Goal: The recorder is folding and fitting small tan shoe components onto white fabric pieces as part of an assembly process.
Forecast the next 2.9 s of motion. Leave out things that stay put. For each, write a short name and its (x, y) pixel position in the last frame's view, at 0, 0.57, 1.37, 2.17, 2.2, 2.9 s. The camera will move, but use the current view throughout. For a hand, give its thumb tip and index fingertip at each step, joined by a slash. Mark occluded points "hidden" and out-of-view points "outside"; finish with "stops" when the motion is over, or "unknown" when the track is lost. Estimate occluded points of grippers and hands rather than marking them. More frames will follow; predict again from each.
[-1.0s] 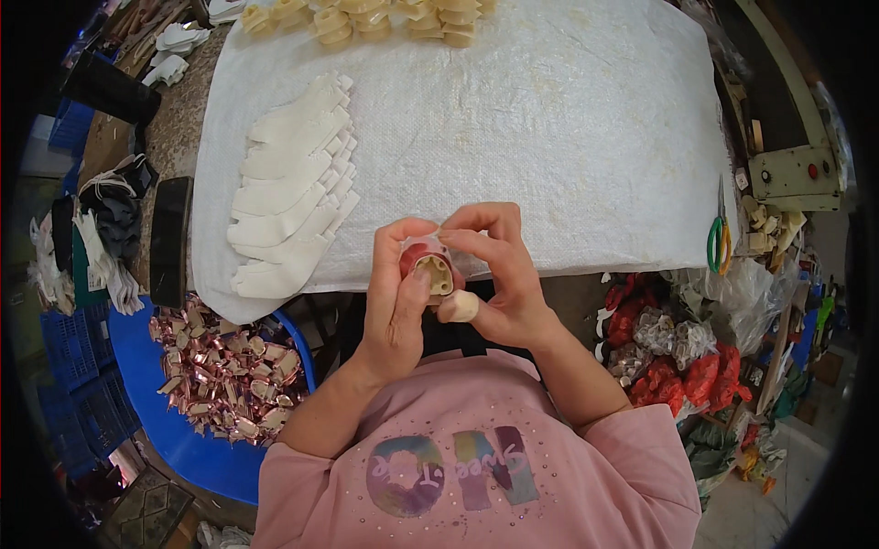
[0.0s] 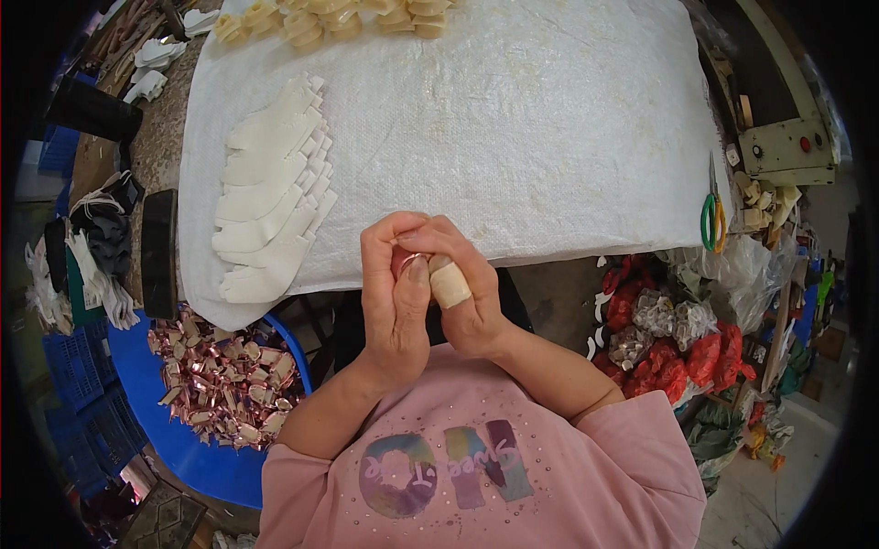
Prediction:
tan shoe heel with metallic pink wrap: (411, 264) (420, 250) (434, 269) (418, 256) (408, 256) (156, 394)
left hand: (414, 263)/(410, 209) (450, 299)/(402, 196) (449, 275)/(421, 239) (427, 251)/(393, 236) (421, 251)/(385, 234) (164, 381)/(138, 382)
right hand: (430, 270)/(400, 235) (425, 261)/(434, 231) (447, 236)/(436, 242) (427, 238)/(410, 216) (424, 235)/(406, 213) (312, 165)/(285, 152)

